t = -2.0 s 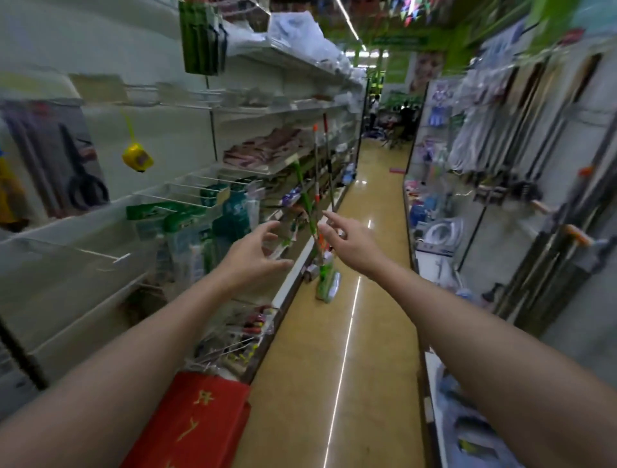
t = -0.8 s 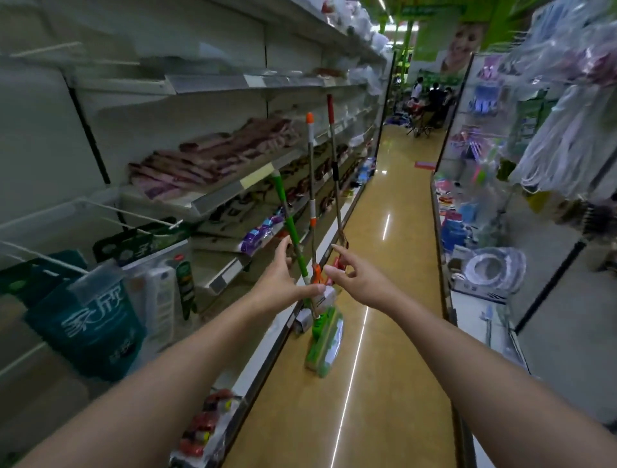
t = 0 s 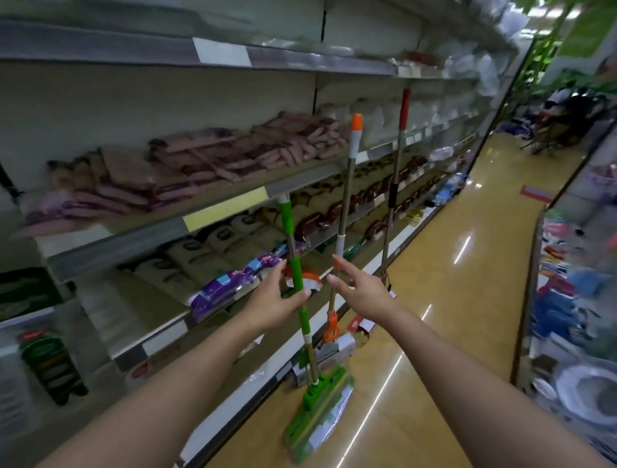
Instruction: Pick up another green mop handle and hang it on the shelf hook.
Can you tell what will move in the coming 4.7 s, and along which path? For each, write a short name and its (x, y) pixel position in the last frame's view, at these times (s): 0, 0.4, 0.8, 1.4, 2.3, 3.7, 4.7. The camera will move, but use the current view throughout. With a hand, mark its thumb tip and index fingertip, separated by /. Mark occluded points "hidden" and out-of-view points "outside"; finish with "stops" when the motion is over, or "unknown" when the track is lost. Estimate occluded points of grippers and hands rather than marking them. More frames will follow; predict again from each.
green sponge mop: (303, 314) (303, 314) (303, 314) (288, 306) (304, 322) outside hidden
left hand: (312, 286)/(286, 253) (309, 252)/(280, 227) (319, 239)/(284, 218) (301, 240)/(277, 230) (314, 255)/(315, 256) outside unknown
right hand: (327, 272)/(334, 250) (306, 241)/(309, 220) (310, 229)/(308, 214) (291, 227)/(285, 225) (308, 242)/(310, 241) unknown

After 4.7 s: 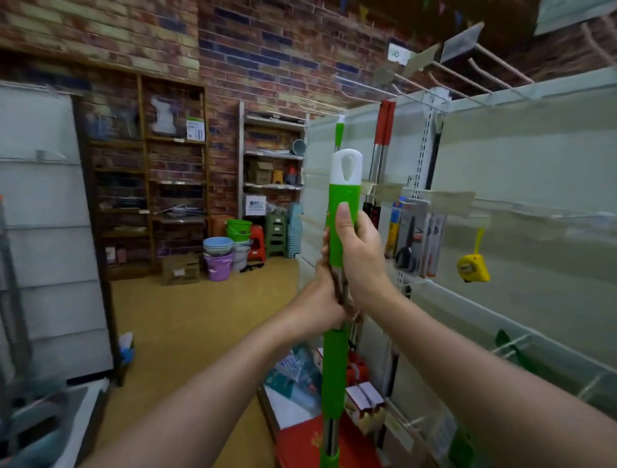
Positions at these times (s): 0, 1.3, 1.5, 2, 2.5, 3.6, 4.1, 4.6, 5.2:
green sponge mop: (334, 367) (255, 218) (251, 208) (262, 202) (279, 190) (284, 171) (294, 168) (306, 174) (310, 178)
left hand: (358, 302)/(337, 246) (270, 200)/(271, 184) (268, 192)/(270, 180) (280, 188)/(282, 176) (295, 179)/(298, 170) (300, 157)/(291, 127) (308, 154)/(301, 125) (317, 160)/(314, 132) (322, 163)/(320, 142)
right hand: (338, 203)/(329, 220) (259, 160)/(261, 156) (258, 162)/(271, 150) (276, 162)/(287, 151) (289, 155)/(297, 145) (295, 131)/(299, 119) (302, 128)/(306, 117) (314, 135)/(320, 126) (320, 145)/(322, 129)

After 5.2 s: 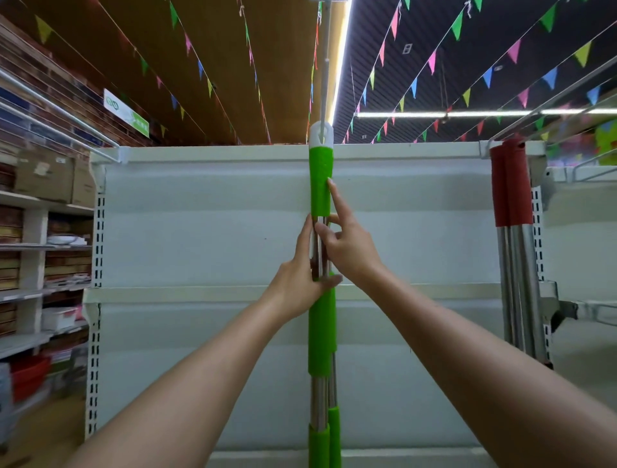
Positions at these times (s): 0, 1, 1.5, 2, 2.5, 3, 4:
green sponge mop: (319, 338) (324, 337) (321, 344) (321, 353) (322, 370) (324, 400) (328, 419)
left hand: (338, 274)/(309, 211) (332, 282)/(310, 229) (332, 296)/(311, 235) (330, 306)/(313, 239) (326, 330)/(314, 263) (326, 373)/(311, 310) outside/(300, 412)
right hand: (318, 219)/(331, 173) (320, 244)/(324, 200) (317, 249)/(321, 210) (315, 265)/(323, 222) (316, 316)/(324, 258) (315, 356)/(336, 304) (335, 450)/(359, 398)

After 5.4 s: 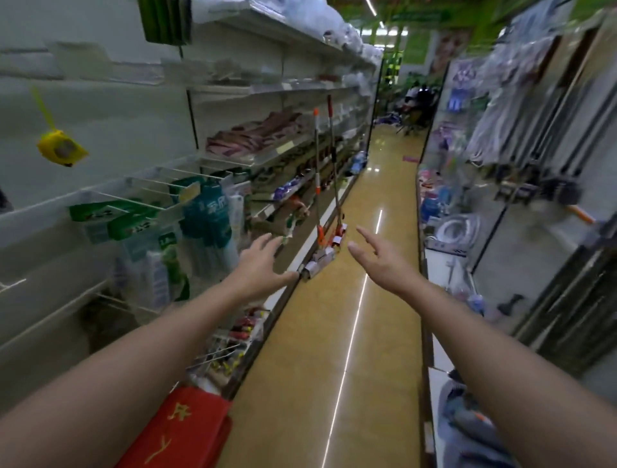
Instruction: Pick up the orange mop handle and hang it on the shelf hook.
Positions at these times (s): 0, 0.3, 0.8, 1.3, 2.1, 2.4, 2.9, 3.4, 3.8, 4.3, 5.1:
orange-tipped flat mop: (318, 193) (318, 193) (318, 193) (318, 193) (318, 193) (318, 193) (300, 184) (301, 184) (300, 180) (298, 175) (313, 178)
left hand: (300, 270)/(282, 233) (323, 228)/(306, 202) (344, 185)/(333, 166) (350, 157)/(338, 149) (334, 147)/(319, 135) (330, 146)/(314, 138) (318, 144)/(314, 145) (321, 143)/(315, 144) (321, 142)/(317, 144) (326, 131)/(314, 126) (341, 117)/(344, 87)
right hand: (348, 241)/(355, 223) (354, 205)/(361, 196) (358, 175)/(359, 167) (361, 154)/(360, 150) (330, 142)/(328, 133) (323, 141)/(320, 134) (317, 138)/(313, 139) (318, 132)/(317, 140) (321, 121)/(316, 127) (326, 105)/(322, 117) (355, 84)/(344, 101)

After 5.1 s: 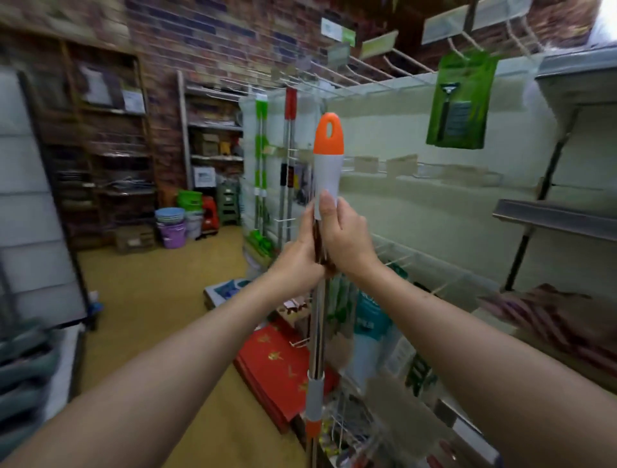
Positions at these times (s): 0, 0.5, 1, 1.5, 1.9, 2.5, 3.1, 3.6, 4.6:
orange-tipped flat mop: (318, 314) (241, 239) (191, 212) (191, 194) (204, 185) (212, 178) (219, 169) (222, 158) (227, 137)
left hand: (346, 259)/(317, 191) (249, 203)/(226, 152) (190, 185)/(170, 145) (187, 168)/(172, 138) (199, 163)/(186, 137) (200, 158)/(192, 137) (206, 152)/(199, 132) (209, 142)/(200, 125) (212, 125)/(203, 109)
right hand: (322, 192)/(320, 217) (234, 146)/(234, 154) (174, 143)/(175, 150) (176, 136)/(176, 139) (190, 136)/(189, 139) (192, 135)/(192, 139) (200, 132)/(198, 136) (204, 123)/(203, 128) (208, 106)/(212, 111)

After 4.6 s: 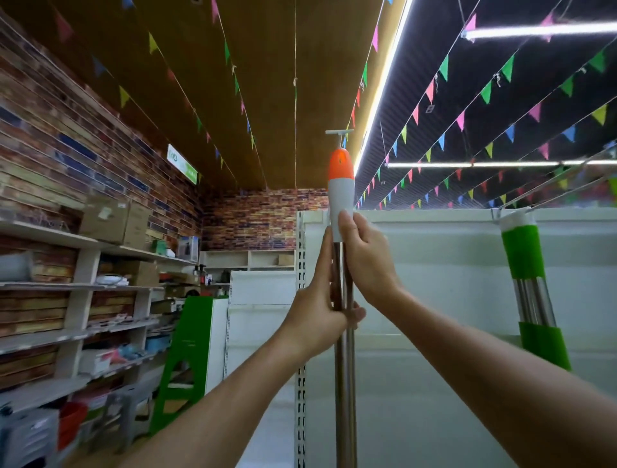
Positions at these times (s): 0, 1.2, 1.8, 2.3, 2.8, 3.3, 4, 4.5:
orange-tipped flat mop: (344, 343) (341, 349) (343, 358) (342, 350) (338, 349) (339, 358) (338, 360) (336, 369)
left hand: (365, 303)/(331, 222) (358, 302)/(326, 223) (359, 304)/(329, 223) (360, 303)/(327, 228) (358, 303)/(325, 227) (358, 308)/(330, 231) (354, 312)/(328, 244) (352, 311)/(323, 255)
right hand: (342, 208)/(337, 234) (338, 209)/(329, 232) (341, 209)/(332, 230) (336, 165)/(335, 166) (328, 170)/(322, 182) (324, 179)/(326, 179) (335, 211)/(336, 196) (327, 273)/(344, 212)

